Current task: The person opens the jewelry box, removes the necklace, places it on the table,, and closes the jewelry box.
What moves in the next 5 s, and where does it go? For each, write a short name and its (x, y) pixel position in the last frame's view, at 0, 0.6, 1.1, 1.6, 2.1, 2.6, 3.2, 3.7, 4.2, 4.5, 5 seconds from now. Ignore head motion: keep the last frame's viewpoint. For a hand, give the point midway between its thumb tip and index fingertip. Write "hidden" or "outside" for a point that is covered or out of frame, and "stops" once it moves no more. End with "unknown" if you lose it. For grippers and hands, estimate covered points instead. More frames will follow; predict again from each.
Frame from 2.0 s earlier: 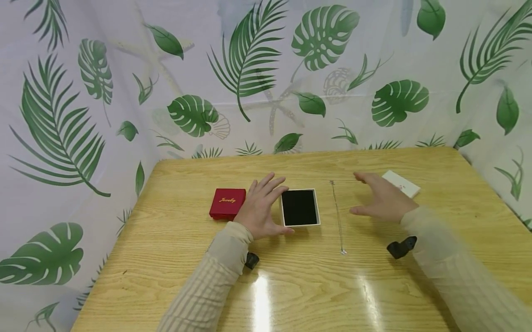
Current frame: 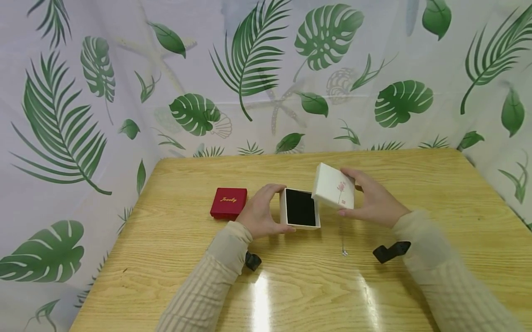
white box base with black lining: (300, 208) (292, 209) (296, 213) (296, 212) (297, 212) (304, 211) (305, 222) (306, 231) stops
white lid with pink flower print: (334, 187) (311, 202) (308, 203) (309, 203) (309, 203) (309, 205) (306, 213) (307, 220) stops
left hand: (297, 204) (299, 204) (299, 204) (301, 203) (301, 202) (303, 203) (301, 210) (304, 217) (304, 217) unknown
right hand: (341, 188) (320, 202) (317, 204) (315, 203) (316, 203) (316, 204) (312, 211) (311, 217) stops

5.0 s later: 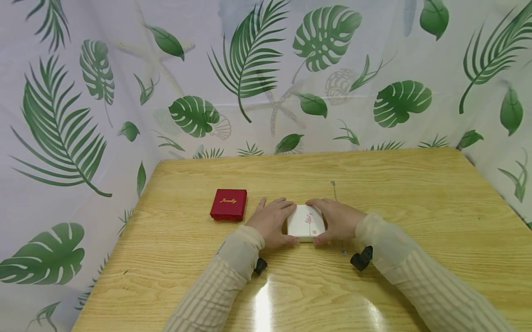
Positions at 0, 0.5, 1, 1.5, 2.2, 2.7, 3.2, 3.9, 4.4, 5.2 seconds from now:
white box base with black lining: (306, 231) (324, 220) (363, 202) (378, 204) stops
white lid with pink flower print: (306, 221) (325, 208) (366, 192) (382, 193) stops
red lid with gold lettering: (229, 202) (229, 202) (229, 202) (229, 202) (229, 202) (229, 202) (231, 203) (235, 208) (253, 206) (274, 215)
red box base: (227, 218) (227, 218) (227, 218) (227, 218) (227, 218) (227, 218) (233, 216) (237, 221) (255, 220) (279, 227)
right hand: (313, 217) (332, 206) (370, 191) (384, 192) (380, 186) (339, 185) (307, 191) (277, 201) (281, 202) (292, 206)

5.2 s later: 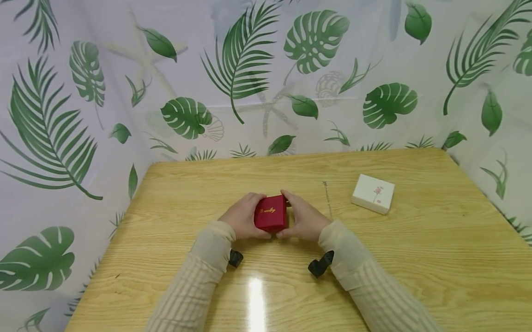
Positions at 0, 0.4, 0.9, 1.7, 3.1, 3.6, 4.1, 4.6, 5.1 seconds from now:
red lid with gold lettering: (269, 211) (270, 216) (270, 217) (271, 218) (272, 220) (274, 220) (272, 216) (259, 206) (243, 195)
red box base: (274, 227) (274, 233) (274, 233) (276, 235) (279, 236) (280, 236) (279, 231) (271, 229) (271, 228)
black foam insert: hidden hidden hidden hidden hidden hidden (285, 222) (274, 224) (270, 223)
left hand: (277, 211) (278, 215) (281, 215) (281, 217) (283, 218) (284, 218) (282, 215) (271, 203) (257, 194)
right hand: (286, 207) (287, 213) (286, 213) (286, 216) (287, 223) (287, 224) (288, 224) stops

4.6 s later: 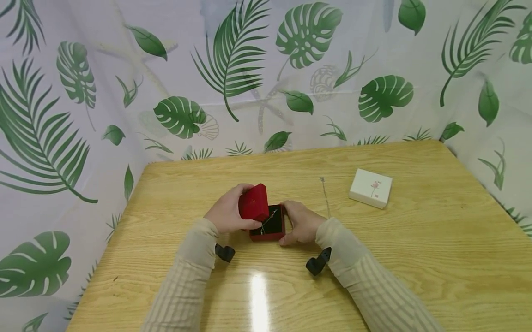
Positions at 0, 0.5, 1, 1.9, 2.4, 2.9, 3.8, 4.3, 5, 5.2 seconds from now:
red lid with gold lettering: (254, 204) (237, 193) (225, 188) (214, 206) (214, 207) (213, 208) (207, 209) stops
left hand: (267, 201) (252, 191) (240, 186) (229, 204) (228, 206) (228, 198) (257, 200) (272, 209) (272, 217) (271, 219)

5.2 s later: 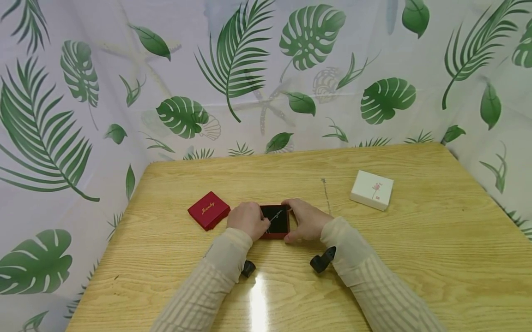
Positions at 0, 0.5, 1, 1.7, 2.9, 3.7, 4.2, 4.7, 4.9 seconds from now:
left hand: (272, 220) (270, 220) (272, 213) (275, 210) (276, 216) (277, 217) (275, 216) (274, 215) (272, 206)

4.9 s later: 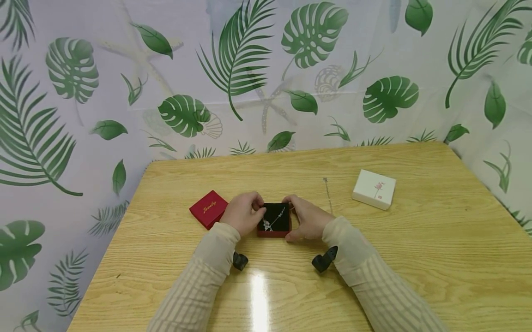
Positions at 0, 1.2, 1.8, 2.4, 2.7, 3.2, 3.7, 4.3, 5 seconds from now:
black foam insert: (274, 217) (273, 215) (273, 213) (273, 208) (274, 205) (275, 200) (276, 197) (278, 204) (280, 206)
silver necklace with charms: (271, 222) (271, 222) (272, 221) (274, 217) (276, 216) (278, 213) (280, 212) (280, 219) (280, 220)
left hand: (273, 205) (274, 201) (275, 199) (275, 194) (275, 191) (278, 195) (279, 191) (281, 197) (282, 198)
right hand: (290, 215) (289, 212) (288, 202) (290, 195) (291, 192) (293, 186) (298, 177) (297, 189) (297, 192)

